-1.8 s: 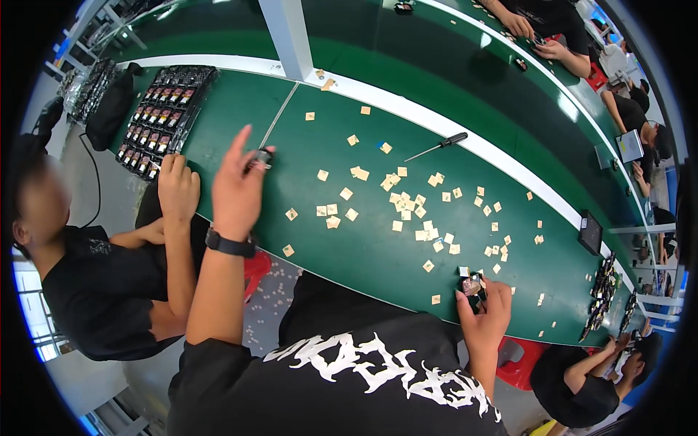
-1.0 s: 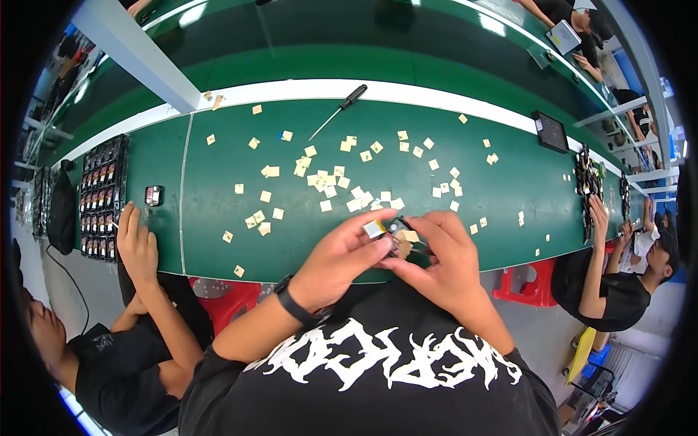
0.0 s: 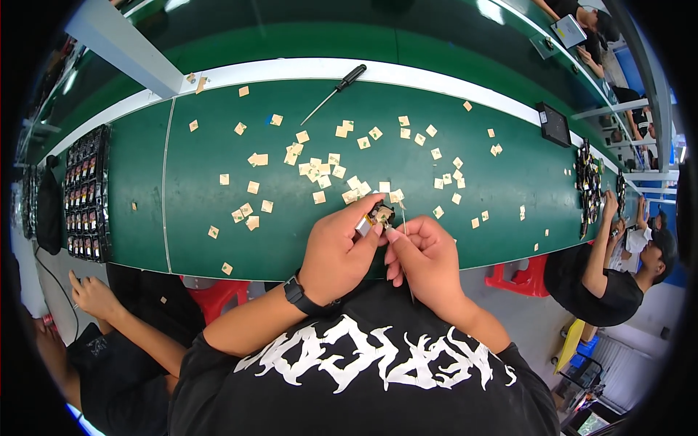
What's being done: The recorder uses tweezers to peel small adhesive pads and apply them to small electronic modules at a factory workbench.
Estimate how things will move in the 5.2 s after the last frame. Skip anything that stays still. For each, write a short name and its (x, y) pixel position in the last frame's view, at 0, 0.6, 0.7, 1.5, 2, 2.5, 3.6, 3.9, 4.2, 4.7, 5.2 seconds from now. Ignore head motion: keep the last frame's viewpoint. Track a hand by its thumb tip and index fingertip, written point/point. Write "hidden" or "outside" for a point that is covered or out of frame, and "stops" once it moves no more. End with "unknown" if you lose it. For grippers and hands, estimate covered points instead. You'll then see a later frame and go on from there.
small black electronic module with battery: (378, 217) (383, 221) (383, 222) (382, 221) (377, 217) (377, 218) (355, 186) (346, 174) (386, 193) (384, 208) (391, 222)
metal tweezers: (406, 231) (409, 226) (406, 226) (404, 231) hidden hidden hidden hidden hidden (435, 220) (417, 220)
wad of tan adhesive backing papers: (400, 205) (405, 204) (403, 207) (401, 213) (406, 213) (406, 209) (442, 208) (440, 220) (447, 227) (434, 203) (434, 219)
left hand: (371, 226)/(378, 199) (376, 233)/(388, 198) (375, 234)/(385, 201) (375, 229)/(384, 197) (377, 228)/(386, 196) (377, 230)/(381, 198) (352, 221)/(379, 208) (344, 177)/(358, 145) (393, 204)/(393, 164) (387, 218)/(391, 182) (391, 225)/(405, 193)
right hand: (391, 234)/(390, 240) (396, 233)/(398, 242) (397, 232)/(399, 242) (393, 239)/(396, 245) (411, 232)/(413, 230) (383, 229)/(396, 221) (420, 221)/(420, 223) (422, 233)/(422, 235) (429, 238)/(430, 235) (412, 226)/(414, 207) (414, 226)/(417, 215)

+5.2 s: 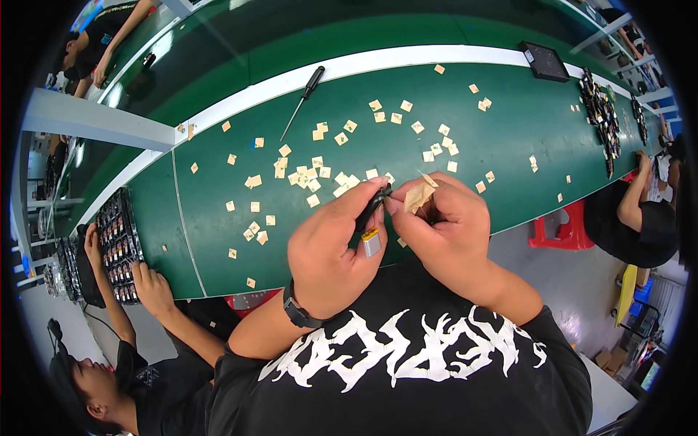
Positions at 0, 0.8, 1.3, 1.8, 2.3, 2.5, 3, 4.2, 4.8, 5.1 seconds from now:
metal tweezers: (401, 201) (402, 205) (426, 205) (456, 206) (450, 216) (452, 218) (452, 216) (422, 236) (432, 219) hidden
wad of tan adhesive backing papers: (419, 195) (422, 197) (420, 210) (480, 189) (491, 200) (493, 200) (489, 203) (440, 238) (452, 217) (423, 243)
left hand: (374, 211)/(373, 178) (376, 216)/(376, 185) (383, 216)/(378, 185) (381, 214)/(374, 180) (374, 211)/(369, 178) (372, 210)/(367, 177) (375, 212)/(373, 179) (377, 215)/(381, 180) (379, 215)/(384, 185) (379, 216)/(386, 191)
right hand: (399, 208)/(400, 196) (397, 208)/(400, 198) (393, 215)/(397, 205) (434, 201)/(414, 204) (453, 208)/(422, 213) (457, 205)/(424, 197) (449, 210)/(421, 201) (408, 230)/(413, 209) (415, 228)/(406, 208) (408, 229)/(408, 211)

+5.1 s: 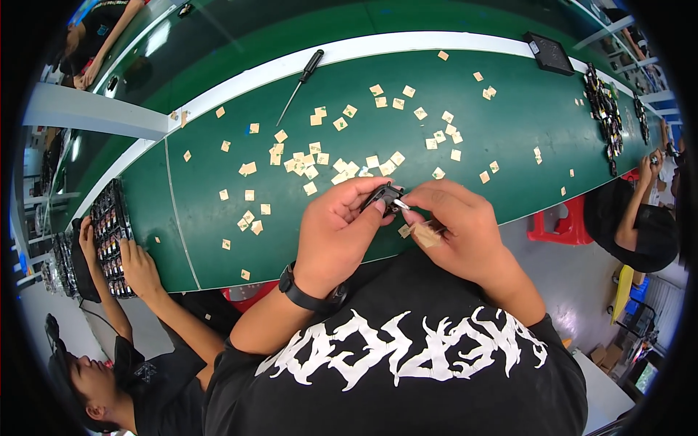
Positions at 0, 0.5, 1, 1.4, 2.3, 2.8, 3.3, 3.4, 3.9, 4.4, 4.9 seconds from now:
small black electronic module with battery: (385, 199) (381, 206) (368, 204) (358, 203) (366, 219) (341, 242) (153, 242) (154, 236) (158, 226) (122, 268) hidden
metal tweezers: hidden hidden hidden hidden hidden hidden hidden hidden hidden (460, 221) (437, 231)
wad of tan adhesive backing papers: (426, 234) (424, 218) (420, 209) (415, 205) (421, 151) (484, 141) (493, 157) (489, 154) (497, 193) (456, 197) (420, 235)
left hand: (379, 206)/(387, 179) (389, 208)/(400, 189) (387, 211)/(398, 188) (385, 212)/(394, 183) (384, 206)/(394, 180) (358, 204)/(361, 191) (162, 233)/(155, 228) (162, 228)/(154, 223) (159, 223)/(151, 212) (357, 255)/(339, 157) (421, 225)/(428, 215)
right hand: (410, 219)/(411, 200) (407, 211)/(411, 200) (413, 214)/(409, 203) (418, 207)/(408, 197) (398, 195)/(419, 191) (474, 159)/(460, 166) (492, 161)/(483, 181) (489, 159)/(480, 177) (493, 205)/(478, 220) (455, 230)/(442, 235) (438, 244)/(440, 244)

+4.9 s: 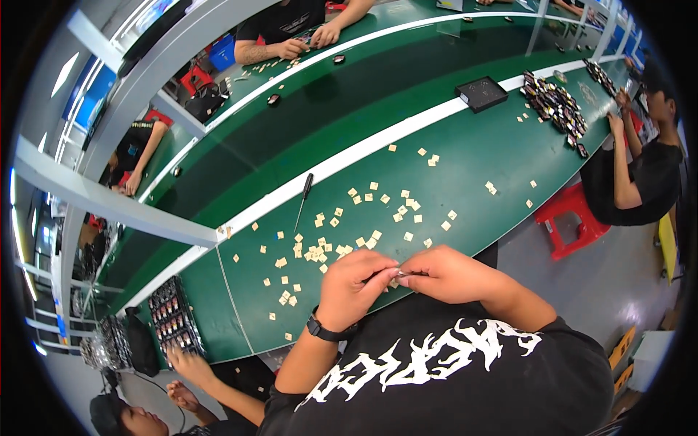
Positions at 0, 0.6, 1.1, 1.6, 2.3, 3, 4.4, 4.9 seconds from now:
metal tweezers: (405, 274) (441, 249) (440, 251) hidden hidden hidden hidden (417, 275)
wad of tan adhesive backing papers: (393, 279) (352, 252) (342, 241) hidden hidden hidden hidden hidden
small black electronic module with battery: hidden hidden hidden hidden hidden (577, 151) (560, 157) (396, 250)
left hand: (391, 272)/(394, 265) (347, 255)/(351, 249) (332, 235)/(332, 225) (247, 166)/(249, 153) (273, 269)/(271, 262) (335, 284)/(339, 293) (337, 286)/(339, 285) (373, 233)/(397, 226)
right hand: (405, 281)/(412, 283) (442, 256)/(449, 259) (437, 254)/(440, 258) (485, 242)/(481, 245) (524, 189)/(525, 193) (568, 149)/(586, 144) (555, 160)/(560, 149) (413, 268)/(405, 252)

